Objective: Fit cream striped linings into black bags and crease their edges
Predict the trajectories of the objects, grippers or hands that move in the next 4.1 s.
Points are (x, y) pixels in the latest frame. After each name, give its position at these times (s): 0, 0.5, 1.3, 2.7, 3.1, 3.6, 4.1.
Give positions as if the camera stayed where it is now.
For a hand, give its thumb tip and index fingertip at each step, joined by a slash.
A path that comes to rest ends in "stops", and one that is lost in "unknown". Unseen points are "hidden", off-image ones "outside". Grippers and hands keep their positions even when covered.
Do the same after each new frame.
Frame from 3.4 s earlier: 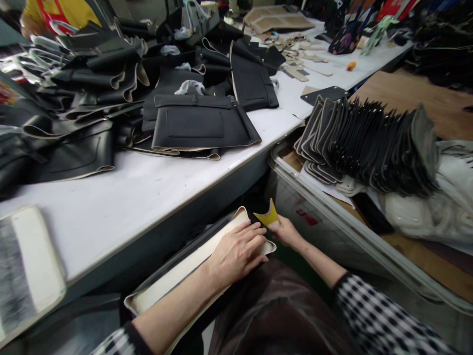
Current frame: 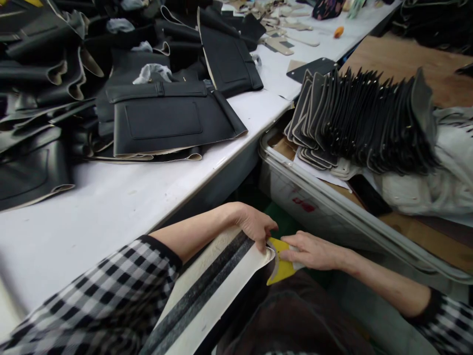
black bag with cream striped lining: (207, 288) (205, 289) (203, 289) (200, 287) (191, 297) (196, 321) (210, 287)
yellow creasing tool with white handle: (287, 260) (281, 264) (279, 263) (269, 266) (257, 268) (252, 278) (301, 269)
left hand: (266, 257)/(279, 229) (266, 256)/(280, 245) (262, 254)/(269, 251) (258, 254)/(270, 248) (264, 228)/(258, 226) (268, 262)/(262, 241) (257, 244)/(259, 234)
right hand: (279, 255)/(291, 260) (274, 256)/(284, 267) (272, 255)/(286, 264) (262, 256)/(265, 271) (251, 252)/(259, 285) (248, 257)/(256, 297) (280, 269)/(271, 267)

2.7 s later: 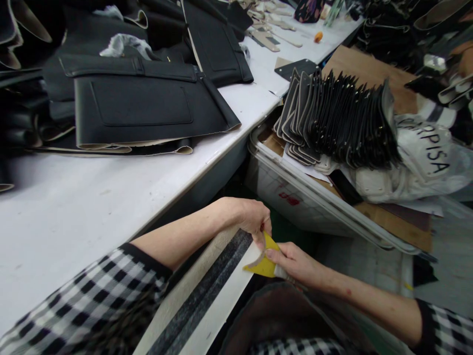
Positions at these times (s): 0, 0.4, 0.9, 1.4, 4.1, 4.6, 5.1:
black bag with cream striped lining: (201, 294) (192, 307) (200, 333) (213, 292) (205, 302) (209, 299) (206, 298)
yellow creasing tool with white handle: (270, 261) (260, 265) (257, 276) (304, 260) (247, 208) (246, 195) (238, 199)
left hand: (262, 251)/(271, 244) (267, 224)/(258, 223) (273, 258)/(262, 238) (259, 241)/(258, 231) (226, 226)/(227, 219) (230, 226)/(209, 199) (230, 223)/(227, 227)
right hand: (264, 252)/(266, 267) (254, 249)/(262, 281) (251, 254)/(262, 295) (287, 263)/(273, 262) (235, 206)/(242, 219) (223, 191)/(243, 193) (212, 209)/(228, 203)

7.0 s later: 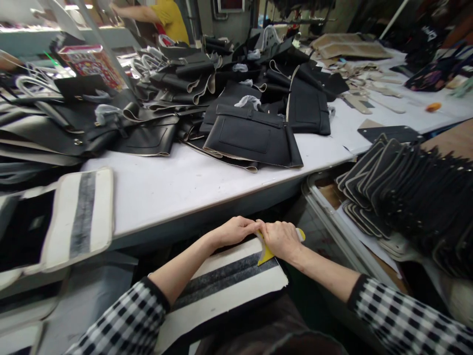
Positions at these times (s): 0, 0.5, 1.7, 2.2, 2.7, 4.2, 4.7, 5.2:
black bag with cream striped lining: (220, 279) (222, 278) (228, 276) (207, 285) (213, 277) (195, 292) (191, 297) (186, 293)
yellow creasing tool with white handle: (272, 247) (285, 243) (209, 249) (171, 260) (156, 264) (166, 266) (176, 266) (175, 265)
left hand: (261, 224)/(261, 237) (264, 230)/(269, 229) (172, 262)/(181, 274) unknown
right hand: (259, 223)/(268, 235) (282, 220)/(281, 237) (187, 239)/(204, 240) (141, 257)/(167, 251) (120, 279)/(151, 262) (129, 283)/(158, 264) (145, 273)/(172, 262) (148, 272)/(172, 263)

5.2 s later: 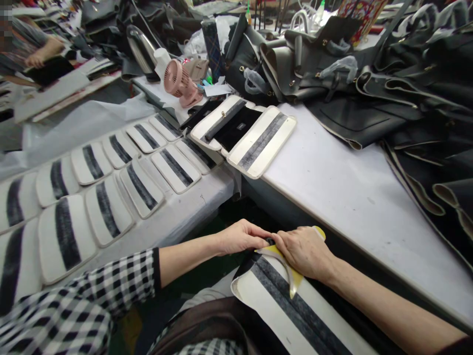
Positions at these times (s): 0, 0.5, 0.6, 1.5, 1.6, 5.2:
black bag with cream striped lining: (303, 318) (313, 332) (320, 342) outside outside outside
yellow creasing tool with white handle: (291, 260) (296, 264) (313, 269) outside outside hidden
left hand: (268, 247)/(281, 242) (280, 246)/(283, 243) (281, 248)/(285, 244) unknown
right hand: (272, 237)/(283, 249) (279, 238)/(288, 250) (296, 239)/(305, 252) outside/(232, 332) (219, 354)/(213, 339) unknown

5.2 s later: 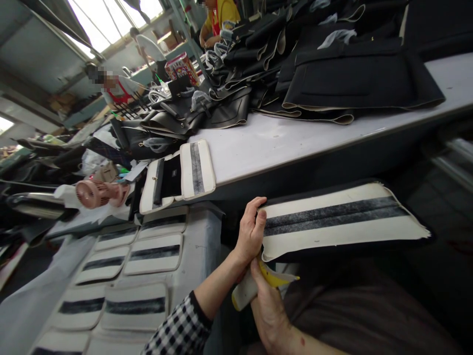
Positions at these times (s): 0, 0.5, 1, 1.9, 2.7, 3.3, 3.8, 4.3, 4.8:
black bag with cream striped lining: (336, 219) (338, 218) (342, 214) (340, 210) (338, 208) (330, 205) (334, 209) (339, 209) (346, 221)
yellow creasing tool with white handle: hidden (260, 280) (264, 278) (269, 276) (275, 273) (276, 274) (276, 279) (284, 269) (290, 281)
left hand: (263, 210)/(267, 201) (266, 211)/(269, 201) (267, 210)/(271, 200) (267, 209)/(270, 200) (266, 209)/(270, 200) (265, 207)/(270, 199) (267, 206)/(270, 198) (269, 203)/(270, 200) (273, 200)/(271, 199)

